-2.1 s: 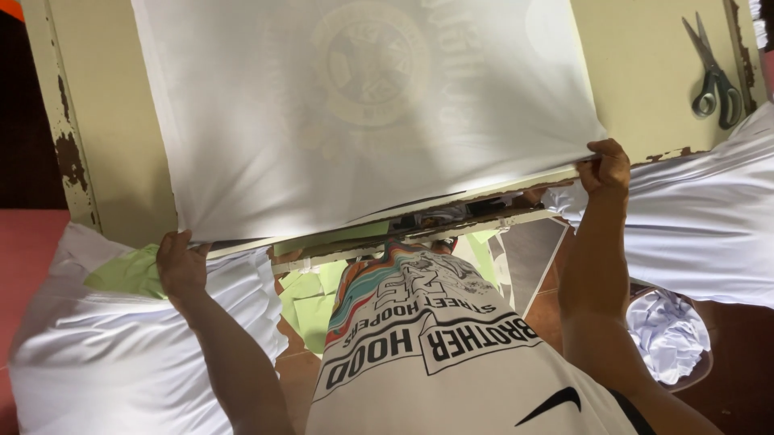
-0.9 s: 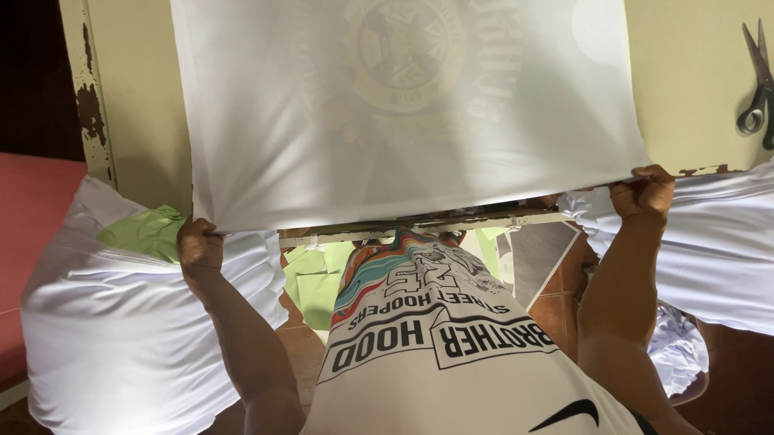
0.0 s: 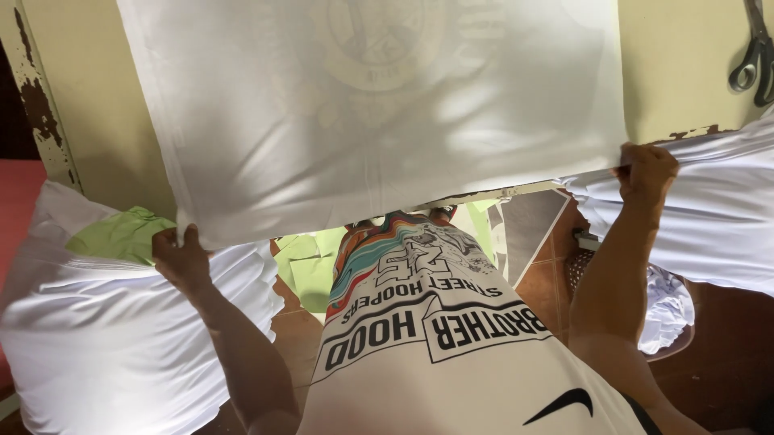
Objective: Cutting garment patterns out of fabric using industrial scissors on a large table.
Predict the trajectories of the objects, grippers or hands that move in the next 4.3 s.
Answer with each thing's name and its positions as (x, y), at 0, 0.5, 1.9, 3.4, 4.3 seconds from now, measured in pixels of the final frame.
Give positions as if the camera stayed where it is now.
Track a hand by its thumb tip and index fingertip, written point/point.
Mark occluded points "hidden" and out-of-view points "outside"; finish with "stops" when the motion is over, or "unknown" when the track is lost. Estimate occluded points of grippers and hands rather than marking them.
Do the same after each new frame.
white fabric panel with faint emblem showing through: (385, 73) (379, 59) (354, 75) stops
left hand: (186, 229)/(174, 235) (290, 136)/(274, 118) (303, 192)/(318, 190) (141, 132)/(160, 133) (194, 159)/(185, 143)
right hand: (626, 148)/(636, 151) (440, 118)/(441, 100) (487, 135)/(489, 122) (451, 170)/(450, 159) (434, 277)/(432, 278)

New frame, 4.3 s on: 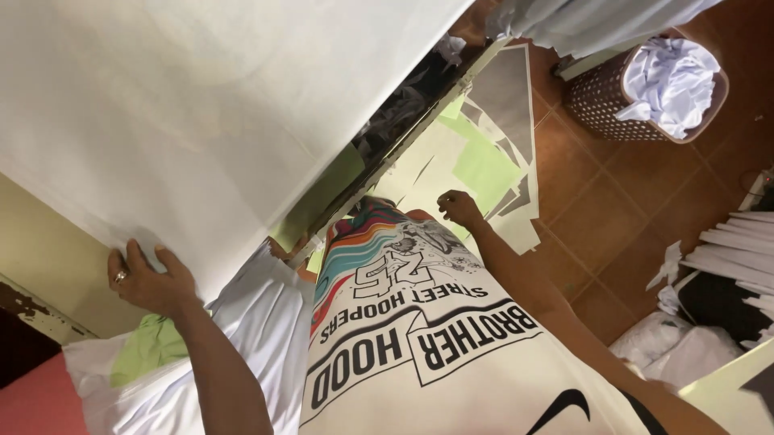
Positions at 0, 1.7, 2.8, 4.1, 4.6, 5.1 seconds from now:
white fabric panel with faint emblem showing through: (181, 91) (181, 91) (181, 91) outside outside outside
left hand: (151, 248)/(132, 240) (169, 248)/(121, 250) (268, 178)/(231, 190) (210, 177)/(162, 191) (204, 176)/(157, 190) (204, 175)/(158, 190)
right hand: (439, 200)/(439, 203) outside outside outside stops

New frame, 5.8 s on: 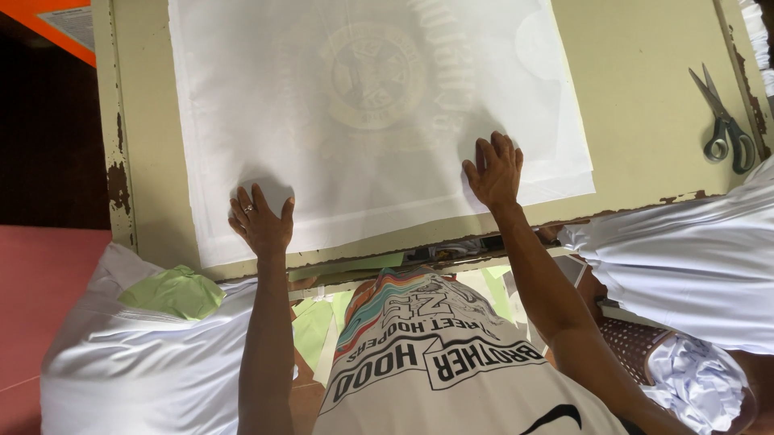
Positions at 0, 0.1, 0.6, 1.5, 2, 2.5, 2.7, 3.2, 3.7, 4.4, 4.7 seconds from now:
white fabric panel with faint emblem showing through: (377, 94) (375, 92) (375, 88) (369, 84) (367, 81) stops
left hand: (291, 199)/(254, 186) (290, 197)/(253, 184) (289, 193)/(252, 180) (285, 187)/(248, 175) (276, 190)/(242, 177) (243, 217)/(219, 212) stops
right hand: (465, 161)/(479, 141) (464, 160)/(478, 139) (462, 156)/(476, 135) (458, 150)/(471, 130) (460, 150)/(477, 127) (512, 166)/(538, 150) stops

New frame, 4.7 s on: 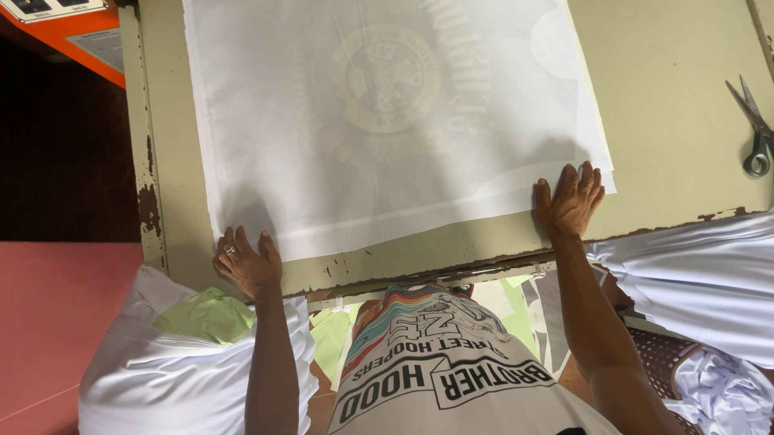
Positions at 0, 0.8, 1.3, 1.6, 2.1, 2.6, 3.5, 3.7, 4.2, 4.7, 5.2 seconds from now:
white fabric panel with faint emblem showing through: (393, 94) (394, 91) (393, 94) (392, 96) (392, 97) (392, 98) (387, 90) (387, 91) (385, 85) (380, 72) (374, 53)
left hand: (265, 233)/(241, 228) (265, 233)/(242, 227) (265, 234)/(243, 228) (265, 234)/(243, 229) (264, 233)/(243, 229) (264, 233)/(243, 230) (306, 230)/(276, 217) (307, 231)/(274, 215) (307, 227)/(271, 212) (298, 211)/(263, 197) (286, 189)/(254, 177)
right hand: (541, 179)/(568, 166) (541, 178)/(567, 165) (540, 179)/(567, 165) (541, 179)/(567, 166) (541, 179)/(567, 166) (542, 178)/(567, 166) (519, 178)/(538, 158) (515, 174)/(534, 153) (510, 182)/(526, 163) (502, 165)/(515, 147) (492, 145)/(503, 130)

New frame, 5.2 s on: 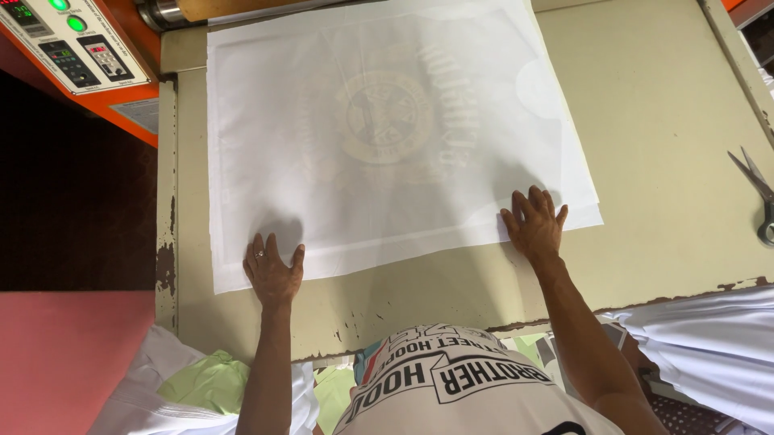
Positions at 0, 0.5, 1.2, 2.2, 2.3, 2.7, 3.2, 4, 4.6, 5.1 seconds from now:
white fabric panel with faint emblem showing through: (391, 124) (386, 122) (387, 121) (383, 114) (384, 114) (385, 114) (385, 113) (386, 112) (382, 110) (379, 108)
left hand: (302, 248)/(272, 236) (302, 245)/(271, 233) (300, 244)/(270, 232) (300, 239)/(269, 226) (300, 239)/(269, 226) (299, 237)/(269, 224) (301, 237)/(268, 223) (301, 236)/(268, 221) stops
right hand: (503, 209)/(514, 194) (502, 205)/(513, 190) (501, 203)/(512, 188) (499, 198)/(510, 183) (499, 198)/(510, 182) (498, 196)/(509, 181) (497, 195)/(507, 180) (497, 194)/(506, 179) stops

